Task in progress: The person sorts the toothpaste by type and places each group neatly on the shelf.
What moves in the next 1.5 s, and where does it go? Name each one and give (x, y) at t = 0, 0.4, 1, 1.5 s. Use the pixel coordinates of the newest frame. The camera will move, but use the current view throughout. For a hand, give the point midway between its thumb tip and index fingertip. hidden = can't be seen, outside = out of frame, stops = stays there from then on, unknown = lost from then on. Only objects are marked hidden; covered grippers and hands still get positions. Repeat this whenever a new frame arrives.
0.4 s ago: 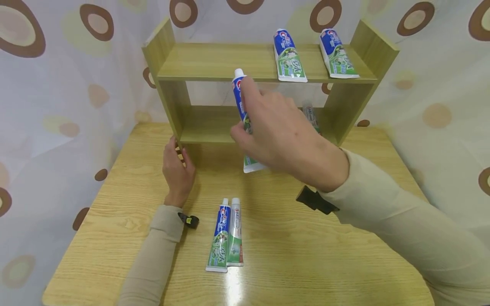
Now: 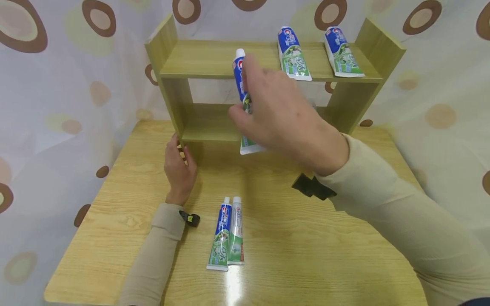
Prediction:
blue and green Crest toothpaste tube: (247, 103) (248, 84) (249, 60) (240, 48)
right hand: (244, 98) (247, 76) (247, 46) (240, 22)

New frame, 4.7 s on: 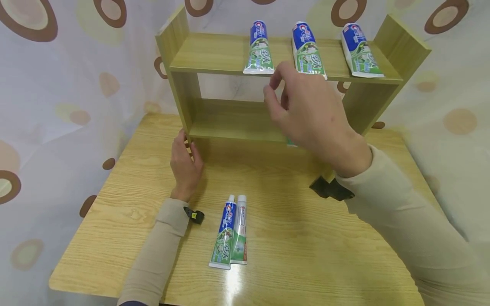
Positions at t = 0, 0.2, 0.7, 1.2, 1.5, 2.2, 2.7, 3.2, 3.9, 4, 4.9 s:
silver and green toothpaste tube: (240, 230) (240, 230) (240, 230) (240, 230) (240, 230) (240, 230) (241, 232) (243, 232) (243, 233) (243, 233) (249, 221)

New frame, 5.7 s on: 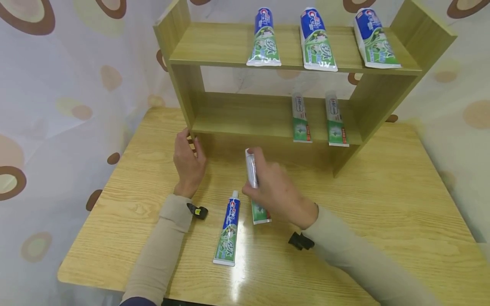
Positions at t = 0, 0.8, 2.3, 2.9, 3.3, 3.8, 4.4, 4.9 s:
silver and green toothpaste tube: (256, 187) (256, 158) (249, 117) (250, 113) stops
right hand: (252, 169) (254, 140) (252, 98) (252, 99) (255, 101) (261, 95) (265, 116) (262, 142)

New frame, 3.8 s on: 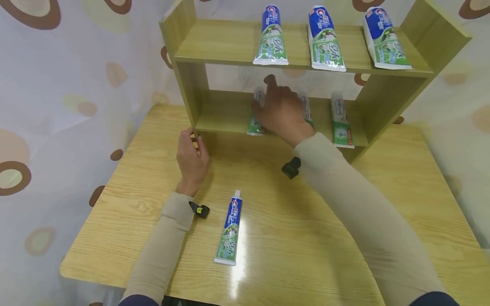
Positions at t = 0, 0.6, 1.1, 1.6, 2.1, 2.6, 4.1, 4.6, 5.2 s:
blue and green Crest toothpaste tube: (230, 229) (230, 229) (230, 229) (230, 229) (230, 229) (231, 228) (232, 222) (239, 195) (234, 168)
right hand: (266, 94) (270, 116) (267, 141) (255, 165) (245, 187) (233, 204) (230, 212) (237, 187) (234, 159)

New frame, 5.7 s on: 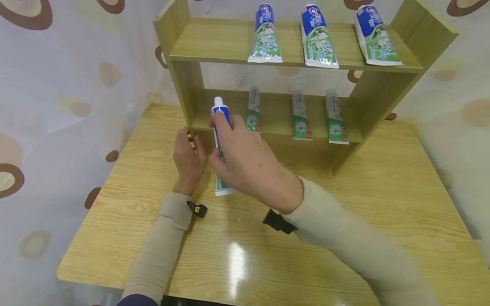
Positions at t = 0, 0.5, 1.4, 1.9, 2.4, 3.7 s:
blue and green Crest toothpaste tube: (223, 147) (213, 123) (206, 66) (201, 37) (195, 27) (195, 26)
right hand: (223, 138) (213, 115) (202, 54) (196, 7) outside (193, 5)

